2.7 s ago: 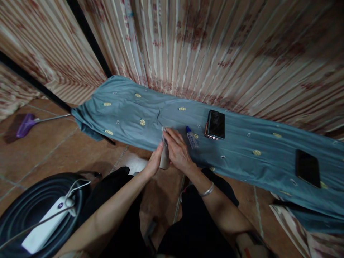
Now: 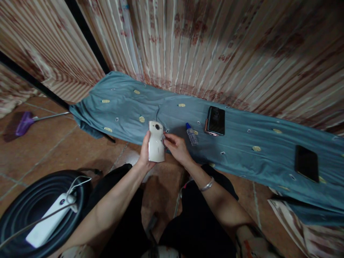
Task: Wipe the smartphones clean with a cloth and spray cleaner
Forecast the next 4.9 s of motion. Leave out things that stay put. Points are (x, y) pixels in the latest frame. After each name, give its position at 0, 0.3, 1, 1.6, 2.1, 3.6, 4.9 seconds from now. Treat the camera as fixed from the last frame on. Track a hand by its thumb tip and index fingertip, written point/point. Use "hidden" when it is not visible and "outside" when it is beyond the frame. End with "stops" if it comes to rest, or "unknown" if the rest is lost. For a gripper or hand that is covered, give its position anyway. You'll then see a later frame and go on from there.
white smartphone: (156, 141) (152, 138) (150, 137) (152, 138) (155, 140) (156, 149) (149, 145)
small grey cleaning cloth: (164, 139) (161, 143) (160, 149) (150, 149) (153, 141) (155, 126) (155, 136)
left hand: (149, 131)/(162, 131) (143, 127)/(159, 127) (141, 128)/(157, 129) (145, 129)/(160, 134) (149, 134)/(163, 134) (155, 137)/(163, 137) (144, 132)/(156, 134)
right hand: (163, 141)/(159, 135) (160, 145)/(156, 141) (163, 148)/(156, 145) (157, 155)/(145, 147) (160, 152)/(149, 141) (163, 138)/(154, 125) (158, 140)/(150, 133)

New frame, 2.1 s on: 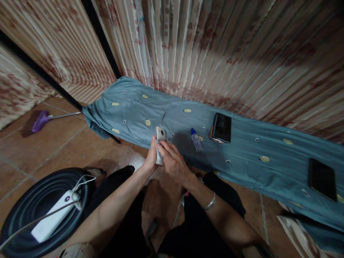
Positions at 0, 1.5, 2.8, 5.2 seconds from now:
white smartphone: (160, 144) (160, 153) (154, 148) (159, 157)
small grey cleaning cloth: (158, 145) (161, 130) (160, 140) (158, 133)
left hand: (154, 138)/(168, 138) (160, 141)/(168, 141) (150, 135)/(161, 138) (158, 143)/(165, 145)
right hand: (165, 156)/(155, 144) (168, 143)/(160, 129) (163, 144)/(156, 136) (164, 144)/(154, 134)

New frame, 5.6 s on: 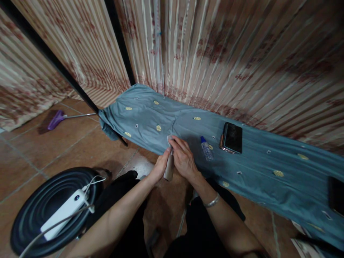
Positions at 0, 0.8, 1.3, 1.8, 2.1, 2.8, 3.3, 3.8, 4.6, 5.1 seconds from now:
white smartphone: (169, 163) (170, 163) (172, 160) (175, 158) (176, 157) (173, 154) (172, 154) (173, 156) (171, 153) (168, 149)
small grey cleaning cloth: (170, 139) (171, 137) (175, 136) (182, 146) (182, 146) (178, 147) (175, 147) (175, 139) (173, 145) (169, 147)
left hand: (171, 147)/(175, 156) (173, 147)/(176, 159) (172, 146)/(178, 159) (173, 145)/(181, 149) (173, 143)/(180, 148) (170, 140)/(178, 145) (170, 140)/(177, 143) (172, 142)/(178, 145) (169, 140)/(176, 143) unknown
right hand: (175, 149)/(166, 139) (177, 148)/(169, 136) (180, 146)/(173, 134) (183, 147)/(178, 137) (183, 147)/(178, 137) (181, 150)/(174, 141) (178, 151)/(171, 143) (181, 149)/(174, 137) (177, 153)/(170, 141) (174, 158)/(166, 146)

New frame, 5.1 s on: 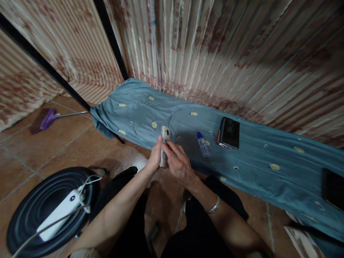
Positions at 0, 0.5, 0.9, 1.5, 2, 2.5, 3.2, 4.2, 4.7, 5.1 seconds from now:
white smartphone: (164, 146) (161, 142) (156, 142) (159, 142) (166, 148) (169, 150) (173, 156) (173, 159) (171, 157) (172, 156)
small grey cleaning cloth: (164, 145) (159, 151) (163, 156) (168, 158) (177, 149) (179, 147) (179, 143) (177, 138) stops
right hand: (169, 156)/(160, 144) (160, 164)/(154, 153) (164, 162)/(159, 152) (168, 153)/(166, 148) (175, 145)/(173, 141) (178, 140)/(176, 138) (181, 140)/(176, 134) (182, 146)/(173, 139) (182, 148)/(172, 141) (185, 147)/(175, 139)

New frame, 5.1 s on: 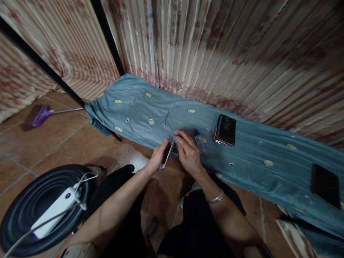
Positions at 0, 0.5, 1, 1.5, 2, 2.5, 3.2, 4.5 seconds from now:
white smartphone: (168, 153) (172, 149) (163, 141) (167, 145) (167, 147) (166, 149) (164, 143) (156, 137)
small grey cleaning cloth: (175, 135) (178, 133) (171, 139) (173, 136) (171, 136) (167, 133) (160, 142) (165, 147)
left hand: (169, 139)/(175, 146) (163, 137)/(168, 141) (156, 134)/(167, 131) (160, 134)/(169, 131) (163, 136)/(172, 135) (161, 136)/(172, 133) (155, 132)/(172, 133) (138, 125)/(158, 125)
right hand: (181, 144)/(172, 135) (183, 141)/(175, 135) (178, 145)/(169, 139) (177, 145)/(168, 135) (173, 142)/(166, 132) (169, 145)/(161, 133) (165, 151)/(155, 141) (165, 152)/(160, 148)

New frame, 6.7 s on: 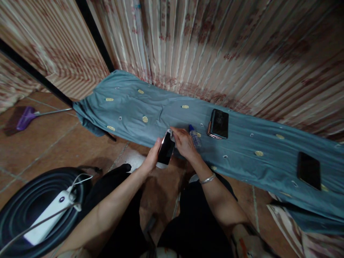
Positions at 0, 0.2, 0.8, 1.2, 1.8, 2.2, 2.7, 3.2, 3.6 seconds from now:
white smartphone: (166, 149) (166, 148) (164, 143) (162, 142) (155, 137) (152, 134) (150, 135) (153, 137) (156, 138)
small grey cleaning cloth: (171, 134) (174, 136) (173, 141) (170, 143) (164, 152) (160, 155) (159, 147) (153, 151) (152, 151)
left hand: (161, 136)/(171, 139) (160, 136)/(171, 137) (159, 136)/(165, 133) (157, 133)/(163, 131) (148, 130)/(157, 128) (143, 128)/(155, 126) (141, 129)/(154, 125) (148, 131)/(158, 129) (153, 130)/(160, 130)
right hand: (174, 133)/(167, 128) (175, 133)/(170, 128) (171, 130)/(169, 129) (168, 133)/(166, 132) (160, 143)/(158, 144) (156, 149)/(155, 149) (165, 148)/(157, 143) (156, 153)/(148, 148) (157, 154)/(148, 149)

